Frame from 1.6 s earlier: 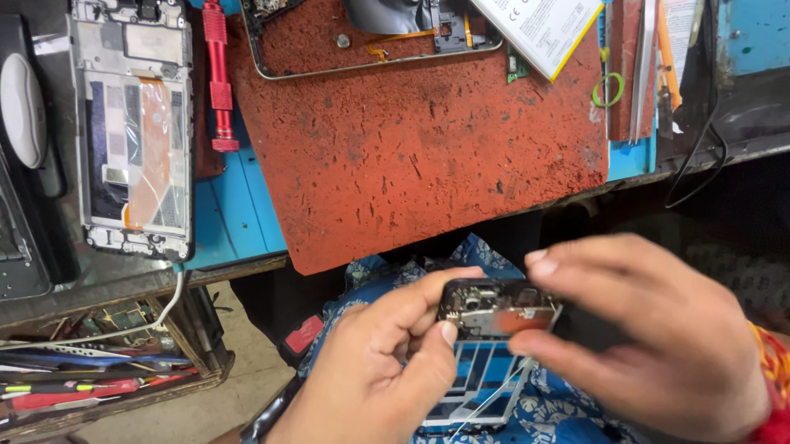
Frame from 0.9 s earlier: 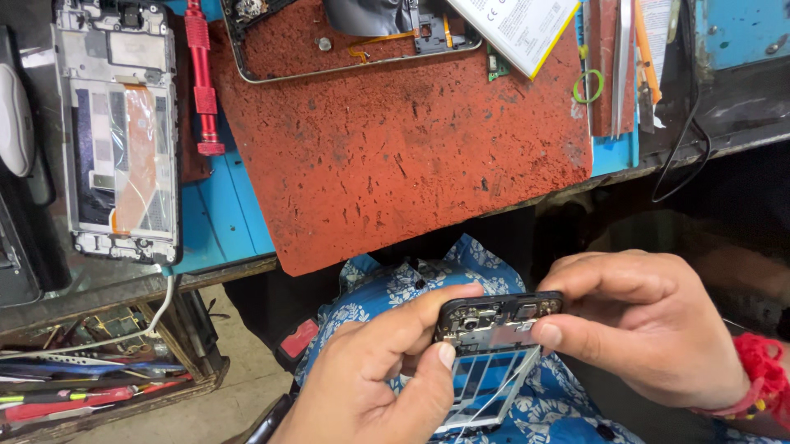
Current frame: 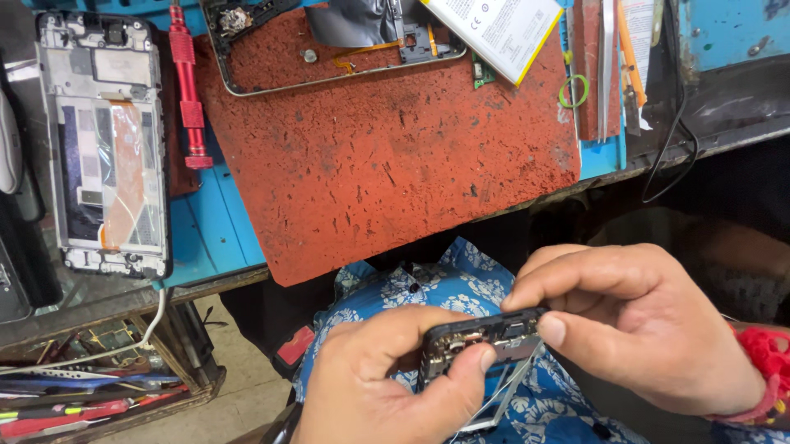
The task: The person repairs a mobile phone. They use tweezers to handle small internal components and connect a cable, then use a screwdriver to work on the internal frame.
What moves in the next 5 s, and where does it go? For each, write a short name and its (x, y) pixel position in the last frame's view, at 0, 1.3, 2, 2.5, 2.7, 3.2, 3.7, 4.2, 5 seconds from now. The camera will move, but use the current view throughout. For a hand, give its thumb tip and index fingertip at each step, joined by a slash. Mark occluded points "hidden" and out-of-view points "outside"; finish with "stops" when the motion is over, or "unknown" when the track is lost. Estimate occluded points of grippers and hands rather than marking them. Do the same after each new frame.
opened phone with circuit board and blue adhesive strips: (484, 364) (501, 361) (472, 359) (473, 359) (469, 354) (462, 346) (454, 337) (437, 310) (426, 273)
thin white antenna cable: (511, 382) hidden (512, 373) (512, 370) (512, 366) (509, 362) (501, 353) (482, 317) (472, 289)
left hand: (482, 366)/(474, 340) (517, 361)/(506, 334) (470, 342)/(461, 321) (473, 331)/(463, 312) (465, 330)/(458, 289) (455, 301)/(454, 279) (446, 295)/(439, 274) (438, 285)/(422, 261) (411, 232)/(394, 220)
right hand: (548, 327)/(517, 311) (563, 321)/(546, 307) (539, 364)/(498, 322) (518, 339)/(509, 329) (516, 317)/(497, 307) (515, 287)/(492, 288) (535, 306)/(491, 296) (504, 308)/(474, 270) (504, 289)/(490, 233)

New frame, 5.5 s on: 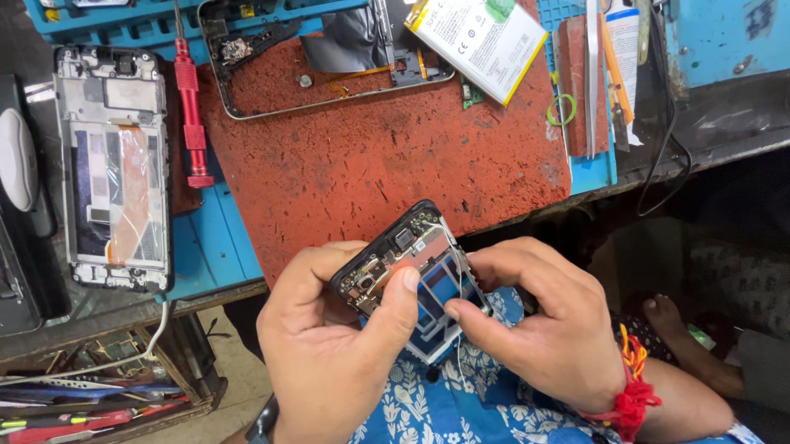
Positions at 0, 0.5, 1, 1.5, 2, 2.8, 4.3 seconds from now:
opened phone with circuit board and blue adhesive strips: (417, 282) (400, 276) (392, 268) (390, 263) (393, 261) (389, 258) (388, 256)
thin white antenna cable: (459, 289) (448, 284) (446, 277) (434, 258) (464, 265) (448, 264) (459, 231)
left hand: (405, 281)/(380, 260) (381, 251)/(355, 254) (374, 240)/(339, 250) (372, 230)/(338, 243) (374, 238)/(337, 246) (375, 237)/(336, 248) (378, 243)/(341, 252)
right hand: (458, 310)/(469, 264) (450, 331)/(469, 298) (444, 331)/(457, 288) (449, 343)/(461, 288) (488, 292)/(485, 258) (463, 307)/(459, 263) (490, 248)/(499, 235)

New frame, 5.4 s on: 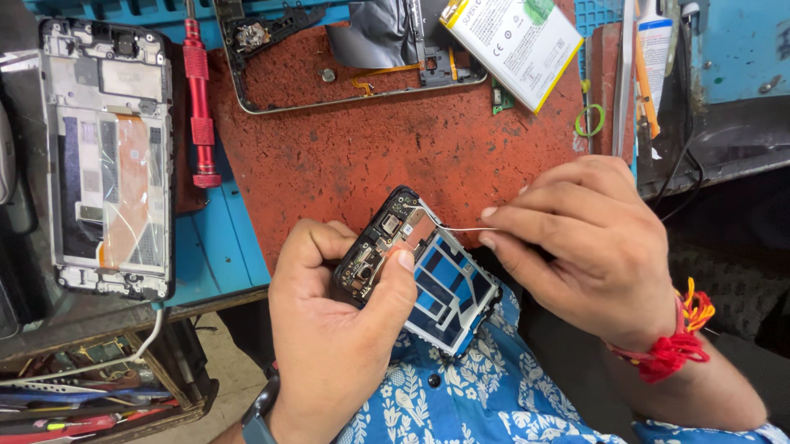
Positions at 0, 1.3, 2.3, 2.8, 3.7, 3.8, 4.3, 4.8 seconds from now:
thin white antenna cable: (476, 228) (469, 207) (456, 199) (469, 213) (469, 211) (467, 213) (455, 221) (454, 224)
right hand: (489, 234)/(494, 213) (480, 198)/(492, 194) (494, 229)/(461, 218) (491, 233)/(462, 228) (467, 248)/(458, 229) (464, 247)/(457, 230) (462, 240)/(458, 228) (447, 248)/(456, 230)

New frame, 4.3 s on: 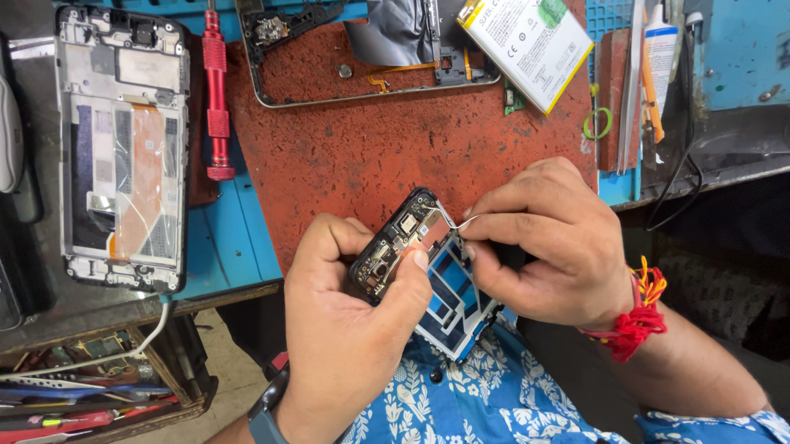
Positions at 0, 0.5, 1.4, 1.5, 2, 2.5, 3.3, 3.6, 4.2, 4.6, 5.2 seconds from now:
opened phone with circuit board and blue adhesive strips: (428, 273) (428, 272) (427, 271) (426, 271) (428, 272) (432, 278) (435, 289) (436, 280) (444, 278) (440, 274) (433, 264)
thin white antenna cable: (469, 220) (468, 223) (463, 228) (463, 231) (479, 250) (484, 252) (476, 256) (478, 248) (504, 237) (499, 252) (483, 248)
left hand: (419, 254)/(381, 262) (420, 255)/(382, 263) (422, 255)/(381, 265) (422, 255)/(381, 265) (421, 254)/(382, 266) (421, 267)/(384, 269) (422, 279)/(381, 270) (415, 267)/(375, 266) (414, 265)/(375, 260) (411, 257)/(370, 259) (409, 243)/(371, 253)
right hand: (475, 239)/(473, 227) (459, 247)/(471, 229) (462, 234)/(471, 234) (468, 236)/(478, 232) (496, 234)/(484, 222) (502, 225)/(488, 194) (488, 260)/(473, 245) (505, 262)/(490, 236) (528, 262)/(517, 216) (529, 274)/(530, 257) (497, 275)/(502, 260)

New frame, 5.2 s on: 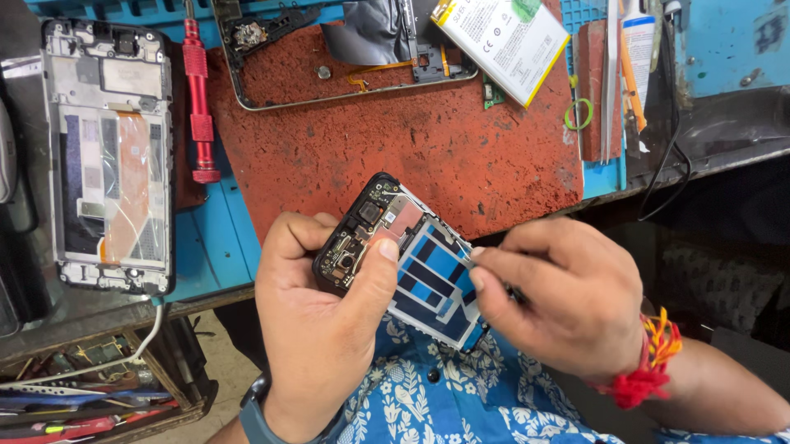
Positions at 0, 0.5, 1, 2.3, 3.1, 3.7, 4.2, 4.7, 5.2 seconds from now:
long metal tweezers: (610, 81) (610, 81) (610, 81) (571, 233) (572, 242) (546, 296) (534, 315) (558, 303) (593, 275)
thin white antenna cable: (462, 244) (459, 237) (475, 237) (444, 224) (444, 232) (437, 231) (441, 233) (442, 233) (455, 248)
left hand: (388, 242)/(350, 253) (391, 249)/(350, 257) (387, 241)/(353, 253) (386, 239)/(349, 250) (389, 250)/(350, 258) (388, 256)/(348, 260) (389, 252)/(349, 258) (392, 250)/(353, 259) (394, 262)/(356, 264)
right hand: (477, 271)/(480, 256) (467, 255)/(469, 219) (601, 116)/(629, 107) (503, 229)/(505, 212) (505, 241)/(509, 227) (473, 259)/(494, 247) (465, 270)/(486, 257) (476, 260)/(490, 253) (518, 257)/(522, 253)

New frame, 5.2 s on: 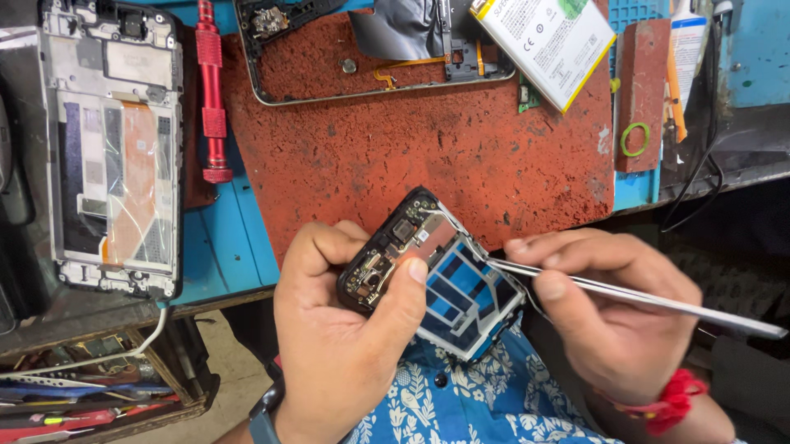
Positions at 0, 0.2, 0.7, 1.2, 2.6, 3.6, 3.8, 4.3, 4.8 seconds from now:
opened phone with circuit board and blue adhesive strips: (433, 274) (438, 286) (444, 292) (439, 289) stops
long metal tweezers: (636, 296) (698, 256) (688, 202) (659, 295) (644, 324) (653, 313) (650, 315) (612, 316) (642, 305)
thin white antenna cable: (486, 258) (499, 280) (518, 310) (517, 301) (507, 303) (505, 296) (503, 290) stops
left hand: (417, 268)/(377, 268) (422, 282)/(384, 268) (418, 292)/(389, 258) (412, 291)/(383, 256) (413, 291)/(388, 259) (416, 289)/(389, 257) (418, 286)/(394, 257) (424, 288)/(398, 261) (424, 280)/(401, 255)
right hand: (551, 268)/(556, 264) (679, 242)/(640, 236) (708, 182)/(634, 225) (541, 294)/(588, 283) (532, 301)/(580, 296) (562, 293)/(599, 291) (566, 272)/(548, 255) (493, 273)/(500, 251) (511, 277)/(499, 254)

